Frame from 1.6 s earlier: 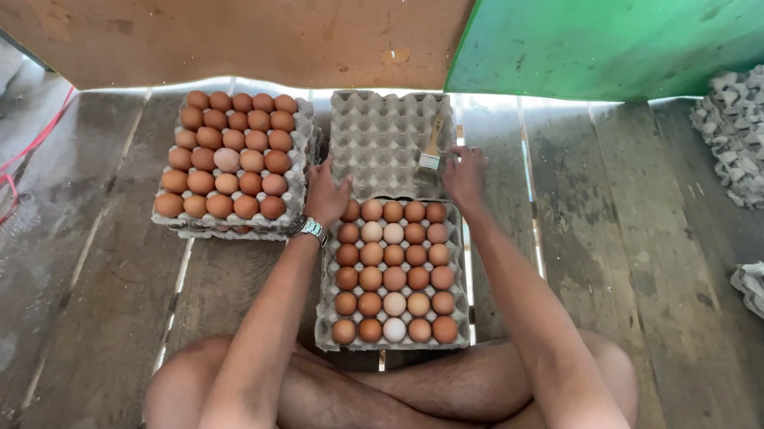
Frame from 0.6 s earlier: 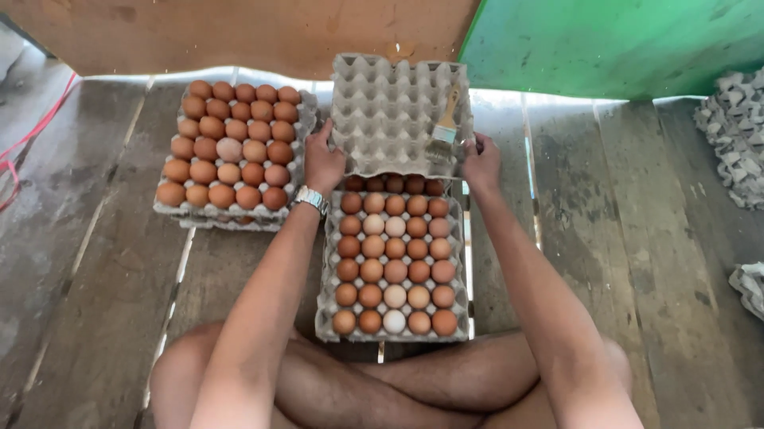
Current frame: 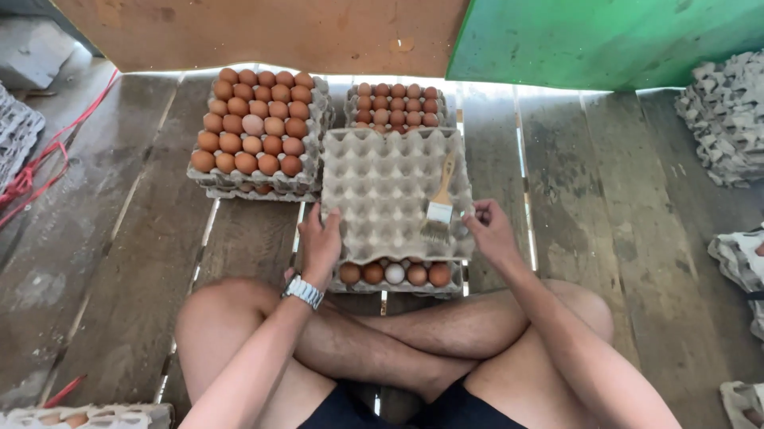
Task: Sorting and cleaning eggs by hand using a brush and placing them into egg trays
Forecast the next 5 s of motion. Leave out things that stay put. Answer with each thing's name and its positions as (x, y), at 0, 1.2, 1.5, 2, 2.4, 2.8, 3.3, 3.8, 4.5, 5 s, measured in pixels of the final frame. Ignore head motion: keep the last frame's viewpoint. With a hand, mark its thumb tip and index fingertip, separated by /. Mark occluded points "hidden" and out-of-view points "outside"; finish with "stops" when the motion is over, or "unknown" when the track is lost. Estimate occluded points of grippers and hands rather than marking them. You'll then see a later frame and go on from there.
empty cardboard egg tray: (396, 194) (399, 227) (398, 225) (398, 224) (400, 221) (399, 225) (397, 228) (400, 229) stops
wooden-handled paintbrush: (441, 203) (441, 203) (432, 230) (424, 217) (425, 207) (427, 218) stops
left hand: (337, 210)/(320, 205) (396, 231)/(388, 193) (406, 236)/(395, 206) (402, 237)/(392, 205) (402, 225)/(393, 206) (380, 168)/(372, 154) (379, 176)/(370, 165) (379, 176)/(370, 166) (368, 161)/(358, 151) (363, 152)/(354, 150)
right hand: (464, 216)/(468, 208) (464, 218)/(467, 214) (439, 231)/(457, 218) (430, 216)/(435, 208) (427, 199)/(432, 200) (448, 170)/(461, 157) (440, 172)/(448, 162) (441, 176)/(448, 165) (415, 211)/(435, 222) (420, 205)/(436, 221)

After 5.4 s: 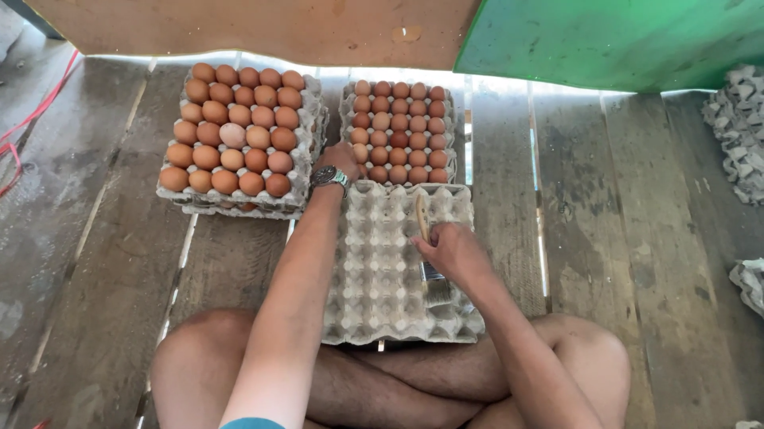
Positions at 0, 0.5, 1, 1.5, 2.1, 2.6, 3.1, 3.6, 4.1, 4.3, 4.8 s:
wooden-handled paintbrush: (429, 254) (430, 257) (430, 257) (430, 257) (426, 251) (466, 192) (436, 206) (436, 226) (449, 219) (432, 230) (424, 239)
brown egg: (359, 174) (359, 174) (361, 172) (362, 171) (367, 130) (371, 182) (369, 208) (364, 203) (376, 223) (370, 212) (374, 215)
left hand: (352, 161)/(349, 164) (353, 170)/(350, 168) (356, 177)/(353, 168) (359, 175)/(357, 167) (376, 140)/(363, 123) (361, 173)/(367, 156) (370, 206)/(366, 182) (367, 197)/(372, 176) (385, 213)/(392, 210) (374, 198)/(384, 187) (328, 193)/(378, 189)
right hand: (417, 241)/(438, 260) (436, 184)/(445, 194) (441, 189)/(452, 202) (444, 187)/(452, 197) (418, 240)/(441, 244) (471, 175)/(453, 179) (411, 214)/(410, 192) (408, 228)/(415, 211) (423, 222)/(429, 210) (407, 231)/(411, 221) (394, 242)/(398, 233)

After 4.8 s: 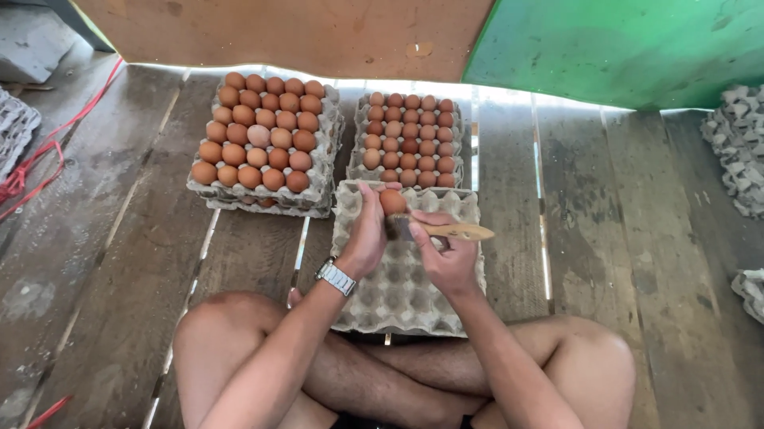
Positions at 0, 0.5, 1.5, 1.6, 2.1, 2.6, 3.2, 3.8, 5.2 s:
wooden-handled paintbrush: (437, 229) (445, 226) (445, 235) (436, 241) (440, 244) (440, 238) (455, 224) (440, 238) (458, 217)
left hand: (352, 182)/(396, 183) (364, 188)/(409, 194) (365, 179)/(411, 181) (364, 180)/(407, 182) (360, 187)/(405, 187) (370, 186)/(402, 186) (383, 191)/(416, 189) (396, 186)/(402, 188) (393, 181)/(418, 185)
right hand: (410, 225)/(415, 216) (424, 214)/(428, 207) (430, 222)/(434, 214) (416, 231)/(419, 226) (418, 233)/(421, 229) (418, 229)/(420, 228) (436, 214)/(441, 207) (417, 231)/(421, 223) (442, 205)/(446, 197)

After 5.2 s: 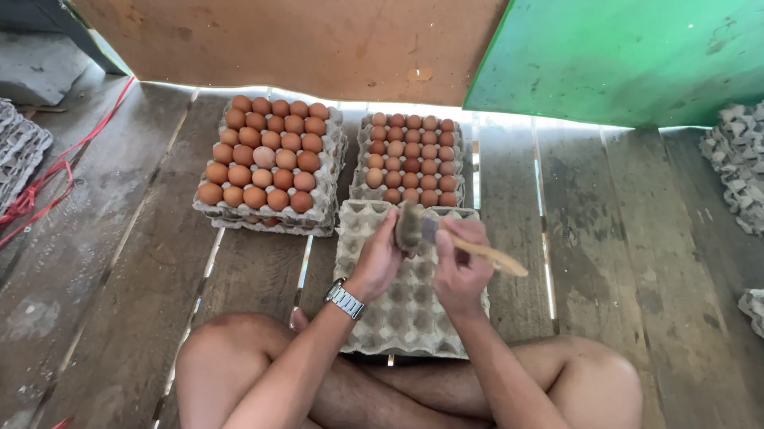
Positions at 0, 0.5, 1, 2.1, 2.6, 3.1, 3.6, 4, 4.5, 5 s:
wooden-handled paintbrush: (456, 242) (452, 239) (471, 234) (471, 224) (467, 216) (466, 217) (482, 221) (484, 241) (478, 257) (457, 264)
brown egg: (403, 226) (400, 233) (356, 206) (355, 224) stops
pale tan egg: (375, 178) (375, 178) (375, 178) (375, 178) (381, 176) (379, 173) (406, 180) (420, 247) (410, 236) (414, 248)
left hand: (391, 208)/(416, 211) (391, 214)/(412, 204) (371, 218)/(357, 193) (378, 181)/(386, 166) (377, 188)/(383, 173) (379, 187)/(383, 171) (408, 184)/(398, 162) (425, 249)/(415, 209) (425, 240)/(412, 200) (428, 262)/(420, 211)
right hand: (440, 233)/(444, 226) (436, 231)/(440, 225) (454, 226)/(453, 221) (461, 218)/(459, 219) (455, 213)/(452, 211) (456, 213)/(451, 213) (467, 214)/(470, 206) (457, 237)/(474, 224) (448, 247)/(459, 239) (432, 263)/(439, 253)

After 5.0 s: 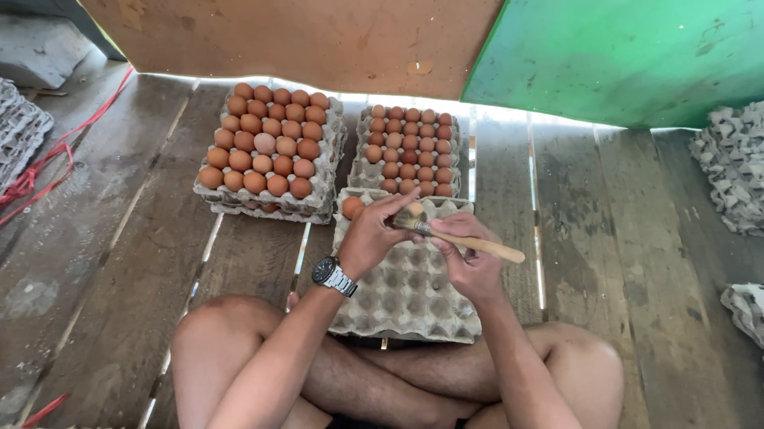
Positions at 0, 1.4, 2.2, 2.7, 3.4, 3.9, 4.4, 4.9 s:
wooden-handled paintbrush: (454, 237) (416, 249) (416, 249) (416, 249) (444, 210) (465, 215) (439, 241) (443, 236)
pale tan egg: (413, 212) (422, 219) (425, 225) (409, 204) (395, 195) (393, 200) (392, 192) (381, 196)
left hand: (425, 240)/(418, 190) (415, 228)/(423, 197) (429, 239)/(437, 207) (423, 221)/(412, 183) (403, 204)/(397, 175) (409, 210)/(400, 180) (394, 193)/(397, 165) (392, 197)/(391, 169)
right hand: (429, 238)/(436, 228) (434, 224)/(423, 186) (435, 227)/(425, 191) (432, 219)/(424, 186) (436, 209)/(438, 210) (451, 205)/(457, 190) (425, 231)/(427, 218) (427, 227)/(430, 212)

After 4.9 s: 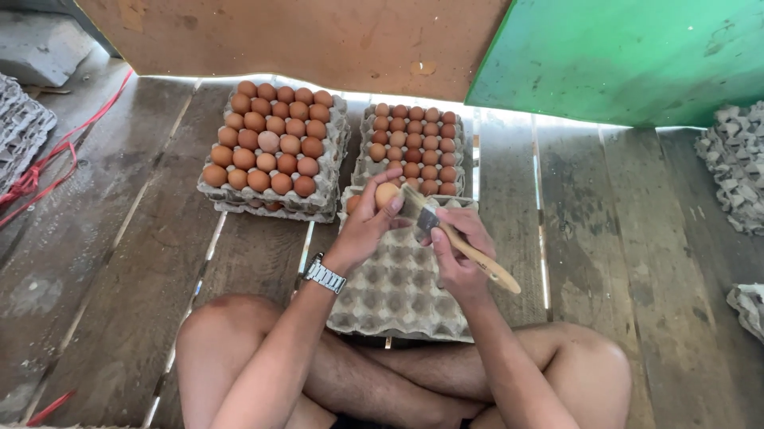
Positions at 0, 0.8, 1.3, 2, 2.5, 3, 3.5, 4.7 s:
wooden-handled paintbrush: (451, 236) (459, 245) (447, 257) (449, 248) (446, 253) (457, 229) (455, 228) (449, 224)
pale tan egg: (388, 195) (397, 202) (392, 197) (399, 192) (402, 196) (386, 194) (384, 207) (382, 213)
left hand: (399, 197)/(398, 169) (415, 220)/(401, 182) (411, 214)/(393, 178) (416, 204)/(398, 169) (415, 208)/(400, 177) (407, 206)/(390, 180) (392, 224)/(393, 189) (389, 171)/(393, 168)
right hand: (434, 227)/(437, 212) (443, 233)/(445, 221) (419, 242)/(420, 234) (441, 237)/(442, 220) (430, 239)/(430, 227) (445, 217)/(449, 207) (442, 225)/(441, 221) (439, 223)/(438, 227)

